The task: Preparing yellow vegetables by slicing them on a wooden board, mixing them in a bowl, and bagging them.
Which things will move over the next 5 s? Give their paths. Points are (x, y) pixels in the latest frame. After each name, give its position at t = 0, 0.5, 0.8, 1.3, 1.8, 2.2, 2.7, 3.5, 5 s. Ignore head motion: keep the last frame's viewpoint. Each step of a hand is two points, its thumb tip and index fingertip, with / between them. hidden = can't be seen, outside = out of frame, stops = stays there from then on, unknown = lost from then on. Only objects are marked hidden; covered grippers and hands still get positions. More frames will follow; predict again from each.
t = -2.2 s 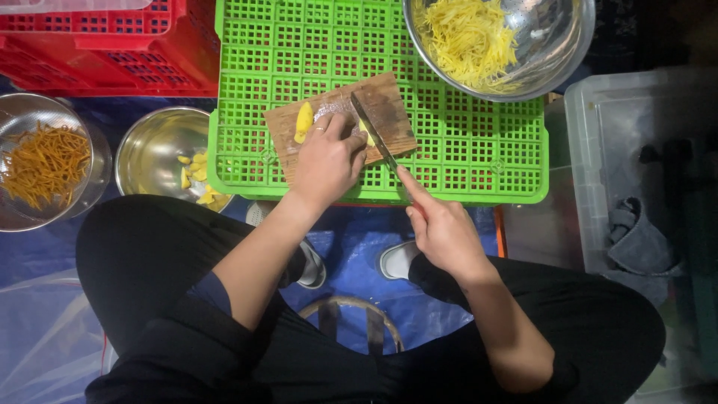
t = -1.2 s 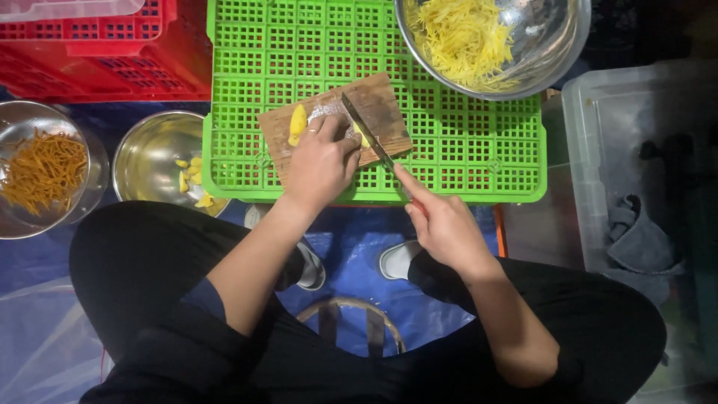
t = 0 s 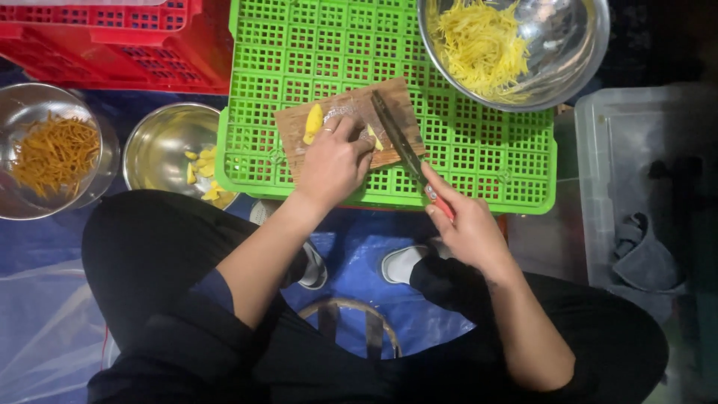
red-handled kitchen knife: (413, 164) (401, 166) (400, 166) (395, 157) (406, 166) (399, 164) (393, 156) (411, 165) (406, 162)
right hand: (433, 214)/(422, 162) (425, 219)/(412, 171) (427, 219)/(412, 173) (424, 213)/(408, 170) (428, 214)/(414, 164) (426, 215)/(410, 171) (418, 214)/(403, 166) (430, 206)/(419, 162) (433, 212)/(418, 166)

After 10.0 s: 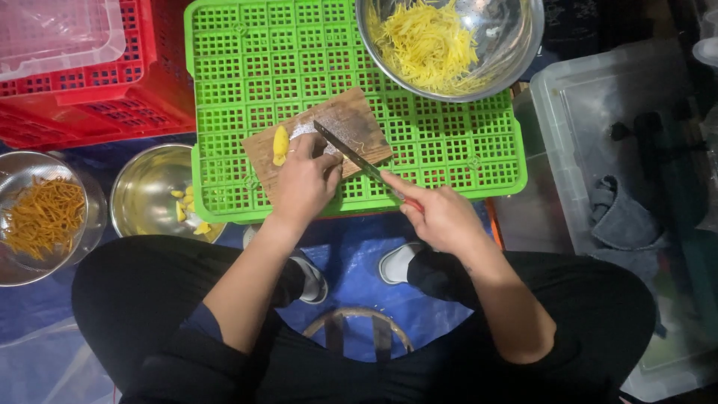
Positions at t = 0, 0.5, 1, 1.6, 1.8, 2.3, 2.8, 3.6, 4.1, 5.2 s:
red-handled kitchen knife: (368, 168) (374, 166) (370, 166) (365, 168) (364, 166) (373, 158) (376, 168) (380, 167) (444, 77) (482, 66)
thin yellow vegetable slice: hidden hidden hidden hidden hidden hidden (358, 145) (372, 145) (413, 50) (440, 24)
left hand: (339, 167)/(340, 162) (339, 169)/(344, 158) (338, 172)/(342, 164) (338, 171)/(342, 163) (340, 170)/(344, 163) (332, 170)/(335, 165) (340, 140)/(379, 133) (368, 158)/(381, 149) (400, 105)/(421, 82) (423, 42)/(442, 1)
right hand: (407, 212)/(382, 173) (406, 208)/(387, 168) (409, 210)/(385, 171) (407, 212)/(381, 174) (403, 210)/(377, 170) (411, 202)/(388, 162) (415, 211)/(393, 179) (410, 202)/(390, 185) (477, 136)/(455, 113) (510, 130)/(492, 101)

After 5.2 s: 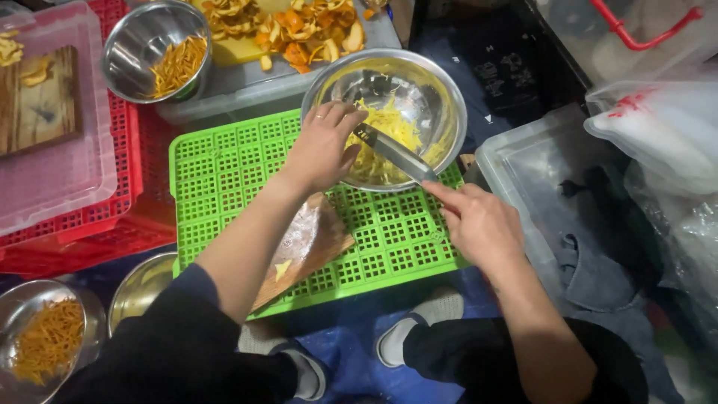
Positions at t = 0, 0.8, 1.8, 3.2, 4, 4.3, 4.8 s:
red-handled kitchen knife: (408, 162) (384, 215) (352, 272) (336, 279) (329, 272) (319, 268) (318, 269)
left hand: (357, 147)/(365, 114) (271, 277)/(270, 266) (295, 235)/(297, 233) (292, 252)/(291, 236) (290, 250)/(292, 249) (292, 253)/(298, 244) (293, 252)/(298, 245)
right hand: (446, 213)/(425, 188) (406, 269)/(406, 221) (377, 320)/(366, 277) (372, 333)/(362, 291) (357, 322)/(346, 280) (349, 320)/(334, 280) (348, 320)/(332, 280)

